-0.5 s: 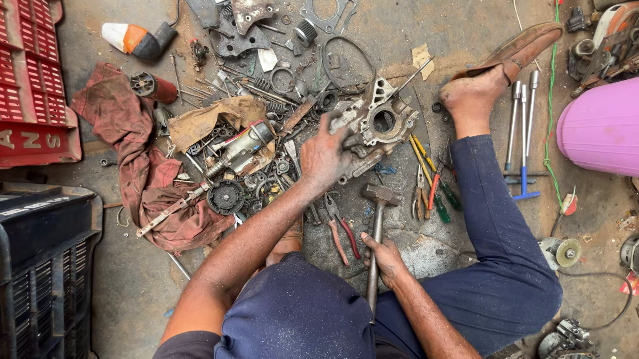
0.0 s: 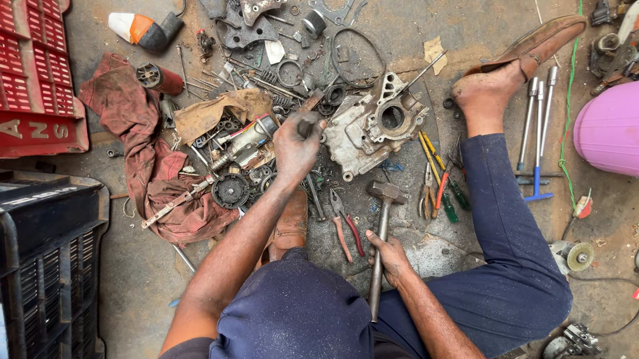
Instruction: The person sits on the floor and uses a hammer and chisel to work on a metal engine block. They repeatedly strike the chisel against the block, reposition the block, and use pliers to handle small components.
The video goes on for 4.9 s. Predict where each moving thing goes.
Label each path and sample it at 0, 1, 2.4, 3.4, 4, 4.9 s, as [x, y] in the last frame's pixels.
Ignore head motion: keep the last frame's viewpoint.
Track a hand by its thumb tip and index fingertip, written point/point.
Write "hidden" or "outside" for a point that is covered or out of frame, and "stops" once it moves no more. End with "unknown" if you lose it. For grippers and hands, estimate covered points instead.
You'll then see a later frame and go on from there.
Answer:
small sledge hammer with metal handle: [381, 239] [385, 243] [394, 288] [387, 280] [373, 286] [373, 286]
thin metal punch: hidden hidden hidden [283, 130] [359, 217] [363, 142]
blue plastic scrap: [392, 167] [392, 167] [373, 181] hidden hidden [214, 161]
short dark metal socket: [305, 129] [321, 202] hidden [376, 292] stops
left hand: [322, 126]/[317, 125] [335, 208]/[332, 204] [361, 168]/[363, 162] [279, 125]/[286, 124] [338, 218]/[338, 214] [366, 146]/[367, 139]
right hand: [368, 233]/[371, 240] [372, 238]/[376, 238] [378, 271]/[381, 279] [374, 263]/[374, 269] [381, 218]/[378, 216] [377, 233]/[388, 216]

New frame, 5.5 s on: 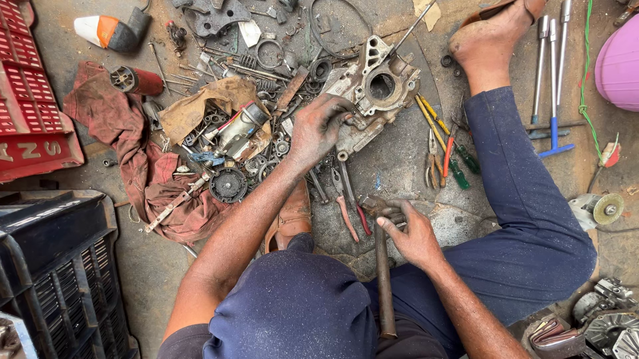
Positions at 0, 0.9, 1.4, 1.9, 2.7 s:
small sledge hammer with metal handle: [381, 259] [383, 260] [419, 233] [382, 175] [408, 221]
left hand: [350, 116]/[350, 108] [348, 123]/[358, 109] [343, 121]/[357, 106] [352, 117]/[354, 106] [364, 199]/[378, 191]
right hand: [380, 221]/[388, 205] [373, 223]/[387, 215] [398, 215]/[409, 187] [379, 178]/[379, 138] [402, 192]/[399, 190]

